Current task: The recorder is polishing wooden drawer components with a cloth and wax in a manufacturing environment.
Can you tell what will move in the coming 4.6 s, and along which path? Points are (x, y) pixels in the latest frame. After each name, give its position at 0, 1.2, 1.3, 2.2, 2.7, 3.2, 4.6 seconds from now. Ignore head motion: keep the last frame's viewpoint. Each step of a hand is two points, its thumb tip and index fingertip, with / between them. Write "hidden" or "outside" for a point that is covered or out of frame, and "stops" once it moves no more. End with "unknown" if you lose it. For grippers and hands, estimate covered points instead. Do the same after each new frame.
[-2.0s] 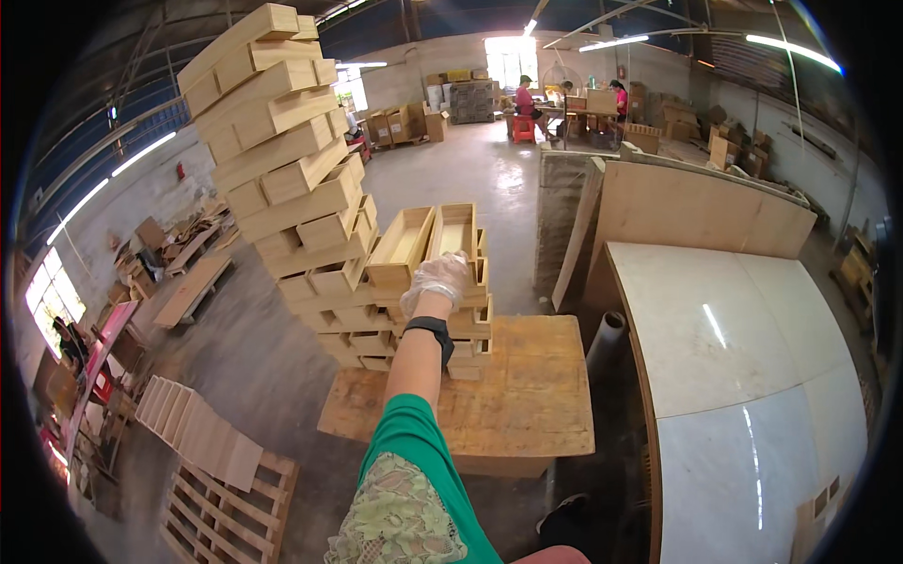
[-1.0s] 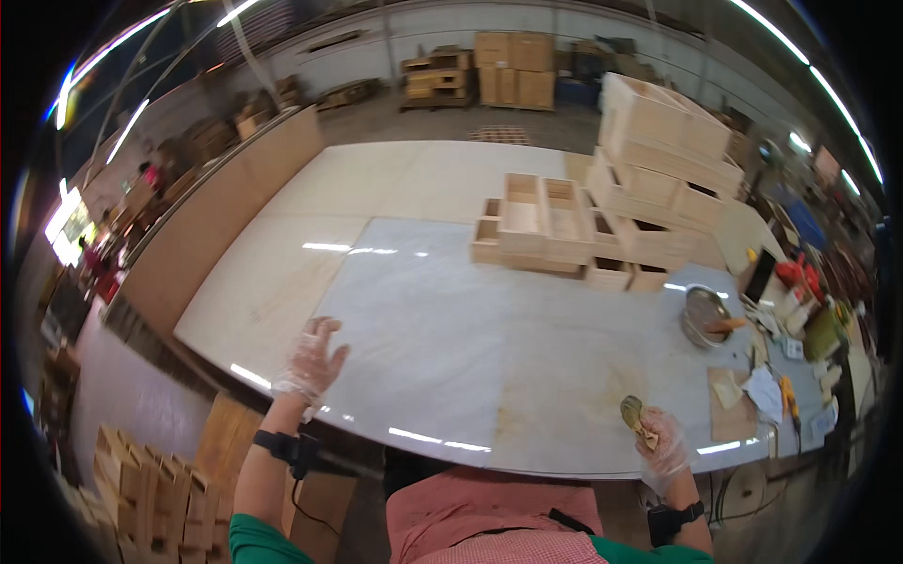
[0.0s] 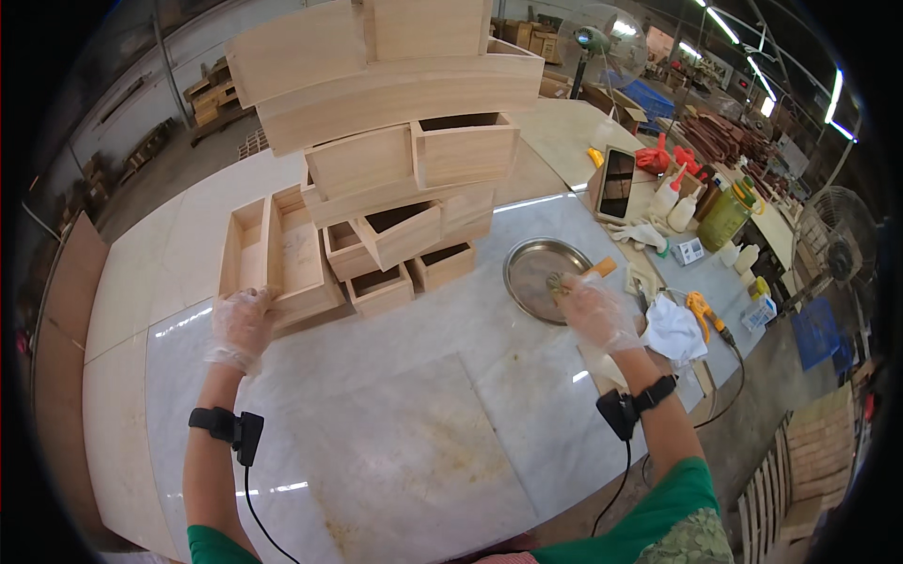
rectangular wooden drawer box: (301, 254) (242, 373) (251, 429) (428, 534) (408, 542) (382, 557) (413, 548)
rectangular wooden drawer box: (247, 254) (180, 354) (187, 398) (377, 457) (365, 471) (374, 474) (374, 474)
greenish balled polishing cloth: (559, 285) (568, 287) (571, 296) (485, 435) (389, 397) (294, 473) (319, 519)
left hand: (272, 313)/(269, 294) (200, 438)/(189, 428) (212, 481)/(197, 463) (341, 525)/(347, 504) (355, 524)/(355, 507) (363, 550)/(321, 515) outside/(334, 523)
right hand: (567, 296)/(569, 292) (573, 288)/(568, 281) (581, 291)/(574, 284) (505, 454)/(494, 433) (400, 407)/(399, 394) (311, 490)/(311, 485) (332, 530)/(332, 516)

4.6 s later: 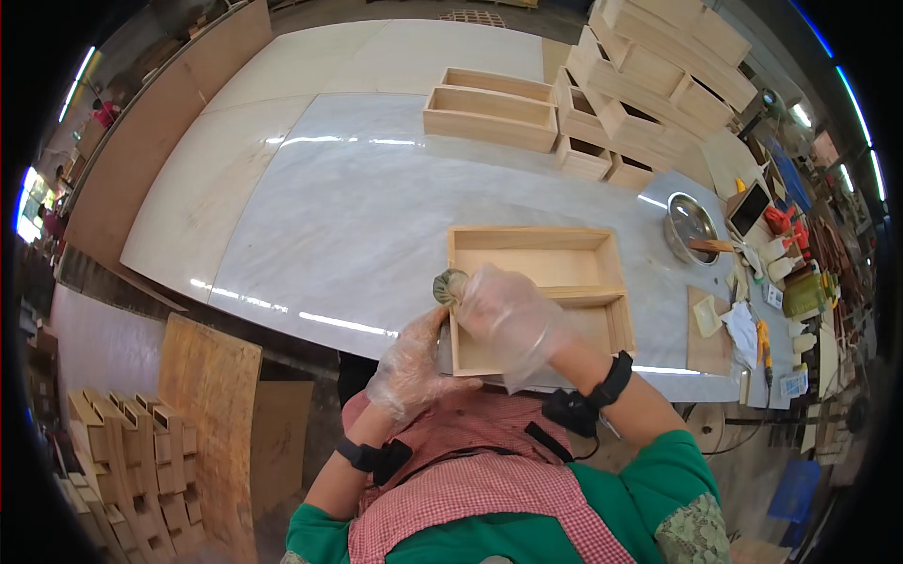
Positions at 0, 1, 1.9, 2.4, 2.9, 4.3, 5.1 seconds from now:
rectangular wooden drawer box: (553, 331) (535, 329) (554, 357) (541, 331) (539, 330) (536, 328) (547, 328)
greenish balled polishing cloth: (450, 288) (638, 349) (664, 338) (581, 311) (548, 304) (516, 316) (496, 333)
left hand: (477, 382)/(448, 306) (471, 376)/(427, 298) (480, 377)/(463, 365) (485, 387)/(465, 325) (484, 381)/(464, 328) (467, 381)/(464, 338) (487, 381)/(470, 324)
right hand: (461, 301)/(463, 292) (644, 371)/(642, 355) (659, 355)/(663, 342) (586, 326)/(586, 318) (575, 323)/(584, 316) (525, 339)/(526, 333) (514, 353)/(517, 345)

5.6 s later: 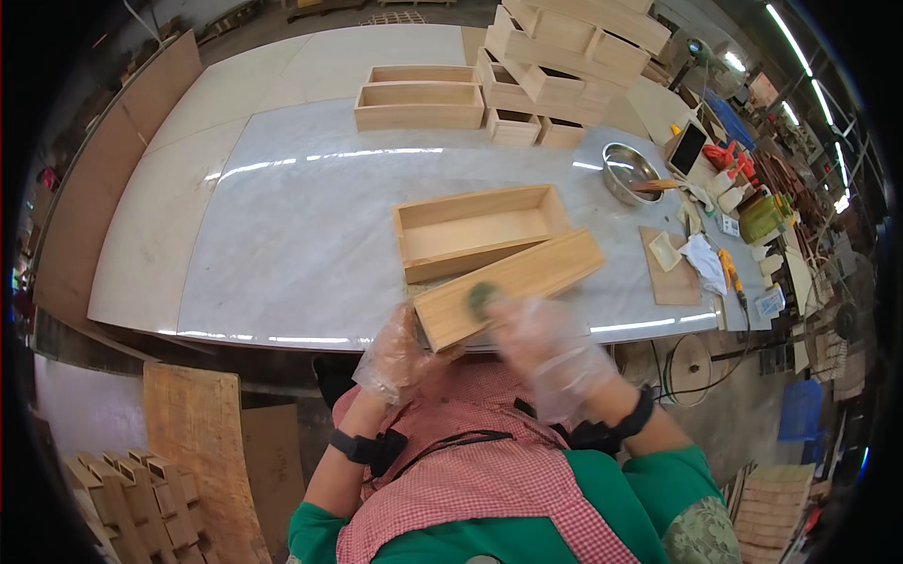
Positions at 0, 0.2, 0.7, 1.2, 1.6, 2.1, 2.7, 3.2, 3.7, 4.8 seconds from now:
rectangular wooden drawer box: (508, 289) (510, 291) (505, 290) (500, 286) (493, 277) (518, 241) (525, 240) (534, 234) (535, 231) (554, 288)
greenish balled polishing cloth: (483, 300) (542, 278) (609, 251) (611, 264) (639, 213) (504, 201) (528, 151) (575, 156) (592, 182) (639, 197)
left hand: (462, 346)/(433, 300) (465, 344)/(437, 301) (462, 347)/(428, 302) (460, 352)/(426, 300) (473, 335)/(426, 231) (522, 275)/(494, 185) (536, 268)/(500, 202) (532, 266)/(494, 203) (542, 269)/(501, 199) (583, 293)/(532, 242)
right hand: (505, 312)/(509, 311) (533, 310)/(533, 308) (596, 275)/(595, 265) (617, 273)/(618, 269) (646, 244)/(642, 221) (547, 231)/(539, 215) (541, 189)/(540, 178) (589, 189)/(584, 179) (592, 221)/(589, 211) (645, 231)/(643, 218)

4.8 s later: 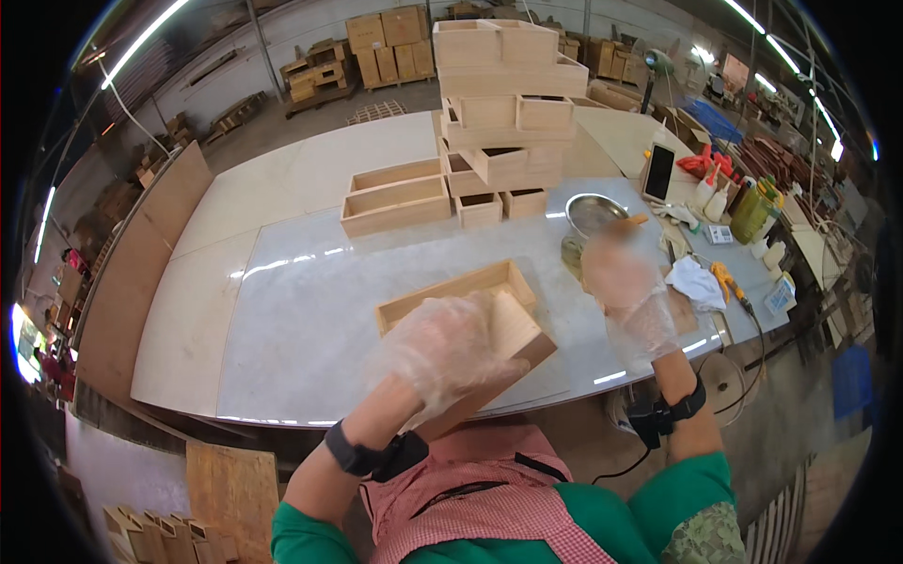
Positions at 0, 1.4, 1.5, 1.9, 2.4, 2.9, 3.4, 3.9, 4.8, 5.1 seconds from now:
rectangular wooden drawer box: (497, 360) (462, 374) (464, 373) (468, 370) (475, 367) (480, 367) (473, 372) (474, 376) (480, 371) (487, 364)
greenish balled polishing cloth: (574, 254) (547, 293) (545, 296) (489, 329) (555, 325) (580, 304) (537, 309) (521, 314) (489, 367) (421, 414)
left hand: (519, 360)/(475, 323) (428, 430)/(402, 401) (431, 429)/(405, 400) (438, 425)/(417, 395) (444, 424)/(420, 392) (441, 422)/(423, 395) (446, 422)/(427, 393) (449, 421)/(427, 395) (448, 422)/(425, 387) (442, 424)/(421, 398)
right hand: (587, 284)/(583, 272) (554, 306)/(554, 294) (551, 309)/(551, 298) (510, 356)/(502, 340) (568, 343)/(564, 326) (581, 325)/(581, 313) (534, 333)/(531, 322) (512, 334)/(510, 329) (485, 388)/(480, 382) (440, 420)/(437, 417)

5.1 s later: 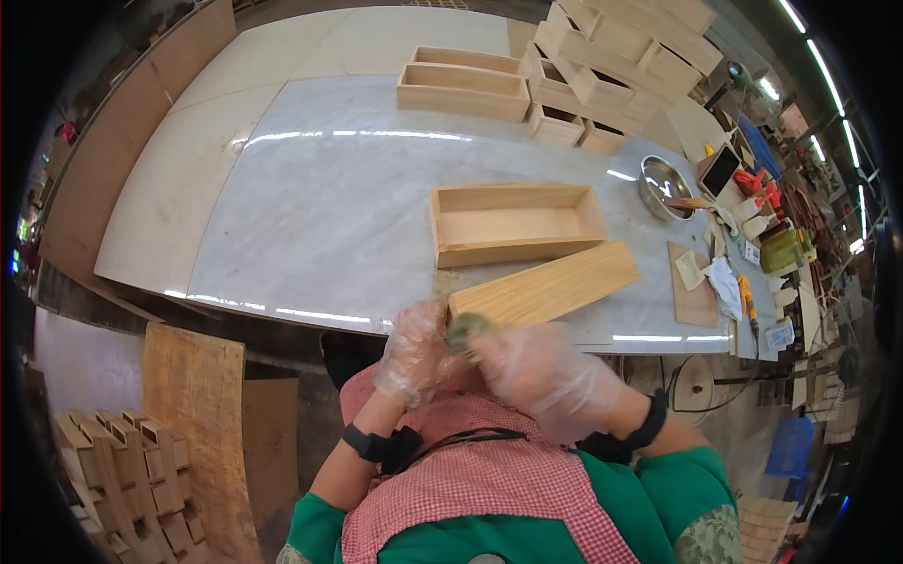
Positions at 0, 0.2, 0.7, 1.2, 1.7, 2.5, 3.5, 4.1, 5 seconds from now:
rectangular wooden drawer box: (543, 292) (542, 296) (535, 296) (538, 288) (584, 267) (622, 228) (613, 243) (624, 225) (622, 234)
greenish balled polishing cloth: (468, 334) (608, 273) (626, 242) (463, 331) (647, 232) (607, 220) (646, 170) (602, 232) (661, 167)
left hand: (474, 347)/(455, 311) (490, 348)/(465, 306) (473, 352)/(456, 305) (471, 341)/(456, 308) (578, 326)/(537, 212) (629, 289)/(593, 220) (610, 289)/(578, 222) (617, 299)/(597, 228) (622, 291)/(572, 227)
right hand: (492, 346)/(486, 342) (588, 296)/(585, 294) (621, 263)/(617, 253) (476, 347)/(474, 341) (653, 279)/(661, 241) (648, 241)/(642, 228) (653, 199)/(650, 187) (632, 265)/(630, 260) (672, 180)/(670, 182)

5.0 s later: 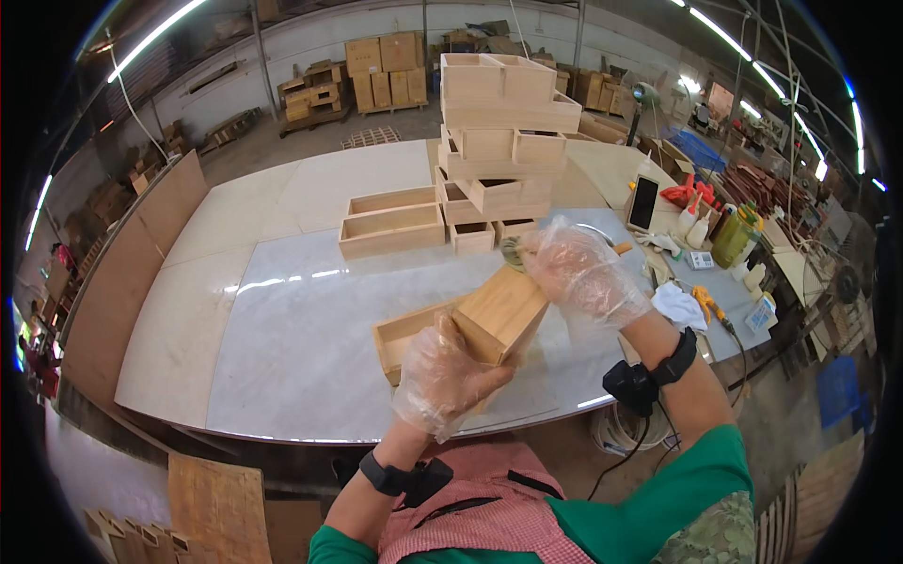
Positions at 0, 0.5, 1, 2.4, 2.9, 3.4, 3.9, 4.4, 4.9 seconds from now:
rectangular wooden drawer box: (501, 320) (496, 317) (440, 372) (481, 396) (475, 400) (490, 390) (495, 387) (485, 394) (485, 393)
greenish balled polishing cloth: (515, 252) (497, 317) (553, 363) (533, 351) (515, 344) (427, 385) (402, 401) (564, 332) (555, 347)
left hand: (512, 364)/(461, 329) (509, 359)/(467, 322) (398, 390)/(374, 372) (455, 452)/(420, 399) (454, 450)/(421, 402) (456, 450)/(420, 397) (445, 455)/(426, 411) (458, 447)/(425, 401) (455, 446)/(430, 404)
right hand: (526, 259)/(530, 260) (522, 342)/(515, 330) (564, 371)/(561, 369) (525, 377)/(520, 363) (509, 372)/(507, 351) (450, 407)/(445, 394) (447, 439)/(433, 425) (568, 354)/(567, 342) (553, 369)/(555, 365)

